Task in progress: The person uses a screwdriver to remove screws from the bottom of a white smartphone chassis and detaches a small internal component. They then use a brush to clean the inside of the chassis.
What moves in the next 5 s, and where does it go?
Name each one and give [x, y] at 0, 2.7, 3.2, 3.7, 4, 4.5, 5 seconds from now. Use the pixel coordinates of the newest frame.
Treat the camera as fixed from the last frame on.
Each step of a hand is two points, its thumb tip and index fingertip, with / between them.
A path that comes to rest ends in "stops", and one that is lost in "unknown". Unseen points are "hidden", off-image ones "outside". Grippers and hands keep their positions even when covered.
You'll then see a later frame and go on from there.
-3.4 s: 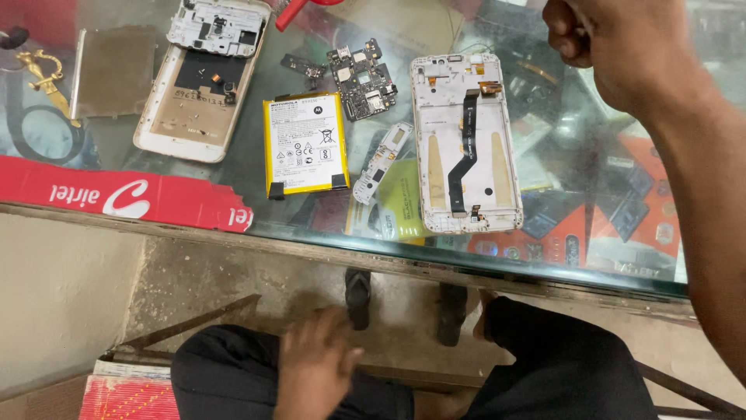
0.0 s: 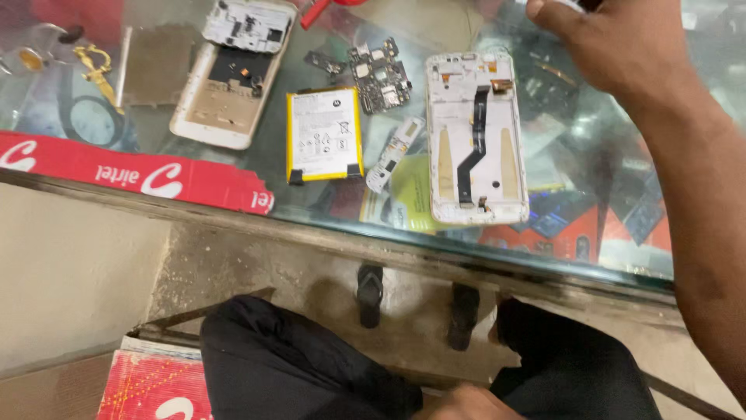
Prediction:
red-handled brush: [317, 9] outside [477, 30] [501, 11] stops
left hand: outside/[531, 364] outside outside outside [484, 22]/outside [453, 177]/[408, 94] [444, 182]/[412, 95]
right hand: [535, 18]/outside outside [522, 42]/[504, 15] [509, 12]/outside [517, 12]/outside outside outside/[581, 6]

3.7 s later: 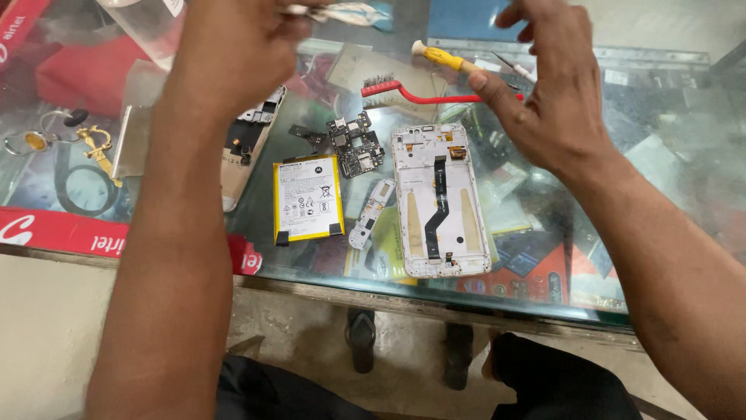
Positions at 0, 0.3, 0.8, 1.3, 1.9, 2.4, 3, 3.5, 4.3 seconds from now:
white smartphone chassis with black flex cable: [439, 199] [439, 199] [439, 199] [439, 199] [439, 199] [458, 168] [466, 161] [477, 48] [473, 70]
white toothbrush with blue bristles: [326, 13] [466, 77] [491, 43] [524, 44] [483, 208] [541, 186] [556, 246] [652, 71] [583, 48]
left hand: [333, 39]/[359, 12] [446, 91]/[465, 67] [432, 222]/[386, 149] [424, 227]/[390, 149] [451, 67]/[445, 53] [459, 100]/[440, 92] [462, 117]/[468, 48] [453, 33]/outside [485, 98]/[476, 17]
right hand: [467, 82]/[494, 10] [474, 82]/[472, 50] [501, 45]/[496, 37] [534, 69]/[527, 75] [478, 221]/[495, 192] [479, 160]/[525, 167] [490, 159]/[537, 179] [484, 143]/[568, 100] [477, 144]/[542, 112]

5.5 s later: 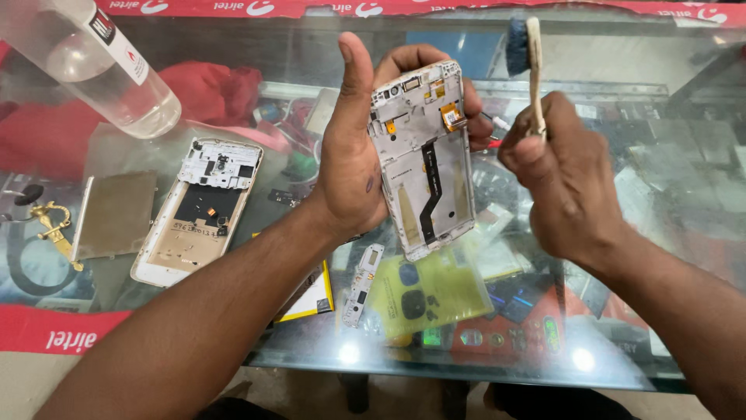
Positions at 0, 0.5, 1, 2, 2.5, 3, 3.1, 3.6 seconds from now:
white smartphone chassis with black flex cable: [424, 160] [427, 160] [428, 161] [424, 148] [426, 147] [428, 144] [427, 146] [436, 138]
white toothbrush with blue bristles: [535, 96] [443, 151] [450, 132] [499, 125] [507, 114] [481, 137] [507, 116] [524, 88]
left hand: [333, 46]/[443, 78] [327, 54]/[453, 68] [318, 76]/[451, 75] [350, 93]/[470, 68] [399, 103]/[465, 67] [398, 111]/[470, 77] [397, 117]/[465, 77] [409, 121]/[470, 82]
right hand: [510, 141]/[520, 144] [491, 166]/[496, 136] [490, 169]/[503, 141] [503, 196]/[523, 173] [524, 170]/[543, 149] [521, 180]/[541, 157] [520, 188]/[537, 168] [530, 163]/[550, 145]

